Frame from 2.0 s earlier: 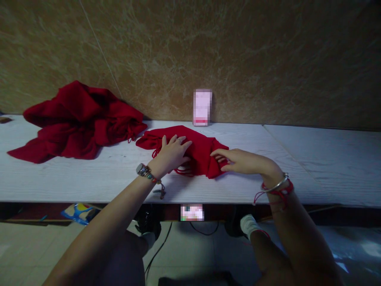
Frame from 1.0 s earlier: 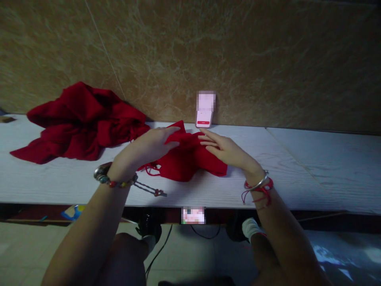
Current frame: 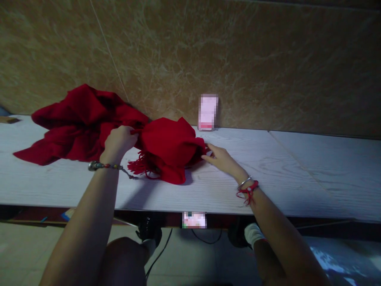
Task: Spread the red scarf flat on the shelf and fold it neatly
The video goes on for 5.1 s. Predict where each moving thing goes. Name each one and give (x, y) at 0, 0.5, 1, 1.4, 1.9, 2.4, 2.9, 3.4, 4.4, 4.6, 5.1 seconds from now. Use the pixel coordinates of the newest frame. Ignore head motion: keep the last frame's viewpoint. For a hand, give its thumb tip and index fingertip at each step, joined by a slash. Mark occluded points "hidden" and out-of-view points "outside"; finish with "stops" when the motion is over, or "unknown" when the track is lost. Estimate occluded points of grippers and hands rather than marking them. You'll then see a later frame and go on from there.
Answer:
red fringed scarf: (170, 148) (186, 131) (186, 144) (211, 150) (207, 153) (205, 154) (205, 166) (203, 166) (204, 165) (203, 167) (201, 176)
left hand: (137, 134)/(136, 134) (125, 111)/(124, 108) (143, 123)/(143, 128) (157, 137)/(158, 141) (182, 147)/(185, 135) (187, 178)/(193, 161) (186, 152)/(191, 154) (190, 150)/(192, 146) (183, 155)/(187, 149) (177, 157)/(181, 153) (185, 158)/(187, 151)
right hand: (202, 157)/(198, 150) (249, 117)/(242, 108) (233, 144)/(226, 142) (263, 141)/(251, 134) (220, 159)/(212, 142) (224, 154)/(207, 144) (225, 152)/(209, 150) (208, 156)/(203, 145) (227, 153)/(219, 144) (229, 157)/(225, 143) (216, 173)/(216, 166)

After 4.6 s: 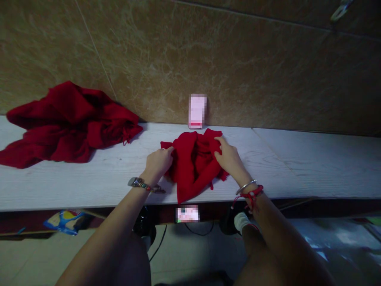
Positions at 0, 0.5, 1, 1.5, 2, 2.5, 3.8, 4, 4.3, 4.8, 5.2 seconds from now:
red fringed scarf: (194, 162) (192, 170) (193, 169) (192, 163) (191, 166) (193, 166) (192, 169) (191, 168) (189, 167) (180, 163) (179, 167)
left hand: (169, 154)/(173, 151) (178, 154)/(179, 147) (178, 154)/(181, 152) (152, 149)/(155, 142) (160, 154)/(167, 145) (181, 151)/(183, 142) (196, 143)/(194, 134) (192, 142)/(192, 140) (177, 134)/(180, 135) (170, 135)/(174, 127) (190, 148)/(190, 140)
right hand: (218, 152)/(213, 139) (206, 166)/(206, 160) (213, 157)/(213, 160) (235, 160)/(235, 164) (220, 159)/(220, 158) (227, 163)/(228, 158) (224, 157)/(217, 156) (227, 162)/(216, 159) (233, 159)/(223, 152) (225, 165)/(215, 155) (218, 166)/(209, 155)

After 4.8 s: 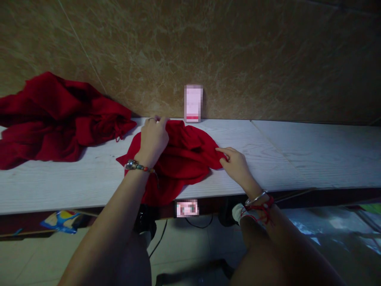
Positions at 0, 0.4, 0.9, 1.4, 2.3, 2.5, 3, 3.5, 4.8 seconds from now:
left hand: (164, 129)/(168, 121) (187, 142)/(186, 134) (171, 127)/(174, 127) (139, 120)/(138, 118) (158, 122)/(156, 126) (162, 131)/(161, 130) (166, 128)/(162, 132) (159, 130)/(162, 130) (142, 125)/(140, 128)
right hand: (223, 159)/(212, 149) (216, 161)/(206, 150) (225, 151)/(216, 141) (240, 146)/(230, 139) (213, 151)/(209, 144) (207, 151)/(204, 144) (211, 153)/(208, 151) (215, 147)/(216, 147) (221, 154)/(214, 153)

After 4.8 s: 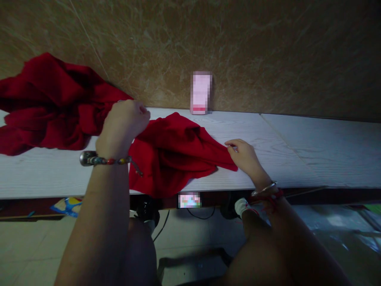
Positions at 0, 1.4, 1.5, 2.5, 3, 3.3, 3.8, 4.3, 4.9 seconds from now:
red fringed scarf: (177, 153) (182, 157) (181, 157) (179, 154) (180, 151) (187, 142) (187, 157) (189, 158) (189, 143)
left hand: (147, 114)/(145, 117) (138, 133)/(143, 135) (138, 133)/(143, 135) (171, 122)/(170, 121) (147, 105)/(147, 105) (125, 87)/(127, 85) (148, 136)/(154, 135) (173, 123)/(175, 123) (159, 91)/(162, 92)
right hand: (229, 147)/(222, 147) (225, 147)/(227, 149) (223, 149)/(225, 152) (208, 152)/(202, 146) (231, 138)/(227, 133) (256, 130)/(250, 126) (224, 140)/(218, 139) (213, 135)/(211, 137) (233, 106)/(227, 99)

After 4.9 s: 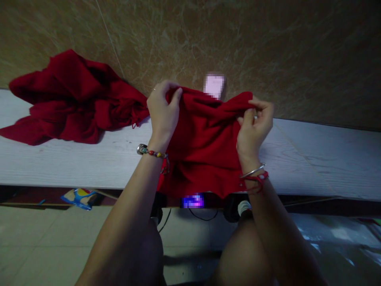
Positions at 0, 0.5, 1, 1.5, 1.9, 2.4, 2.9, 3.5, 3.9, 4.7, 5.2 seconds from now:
red fringed scarf: (202, 143) (193, 156) (196, 158) (199, 146) stops
left hand: (177, 91)/(180, 91) (159, 127)/(162, 130) (162, 149)/(168, 152) (170, 140)/(173, 139) (166, 126)/(169, 126) (167, 118)/(169, 119) (163, 156)/(165, 161) (182, 137)/(186, 141) (182, 142)/(184, 138) (161, 146)/(164, 146) (170, 131)/(171, 133)
right hand: (251, 109)/(244, 102) (227, 138)/(221, 137) (218, 168)/(214, 163) (212, 156)/(214, 141) (218, 139)/(212, 130) (230, 131)/(226, 130) (230, 162)/(225, 164) (218, 148)/(215, 143) (222, 149)/(219, 149) (237, 157)/(235, 160) (226, 143)/(227, 141)

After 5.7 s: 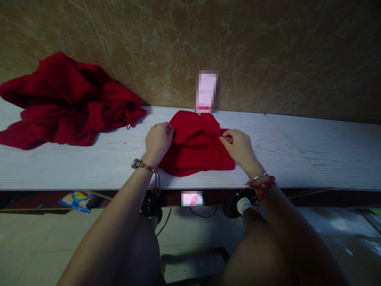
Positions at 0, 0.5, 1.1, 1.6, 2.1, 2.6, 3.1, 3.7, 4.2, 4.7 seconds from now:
left hand: (171, 130)/(171, 132) (150, 120)/(154, 119) (159, 144)/(160, 143) (168, 129)/(166, 130) (174, 130)/(174, 130) (169, 125)/(170, 127) (168, 130)/(168, 131) (171, 133)/(174, 129) (185, 131)/(184, 132) (179, 124)/(180, 127)
right hand: (221, 137)/(220, 142) (243, 132)/(241, 135) (228, 154)/(226, 156) (226, 139)/(226, 138) (227, 140)/(224, 141) (234, 135)/(230, 136) (237, 144)/(234, 146) (226, 146)/(225, 149) (221, 141)/(218, 144) (222, 141)/(219, 143)

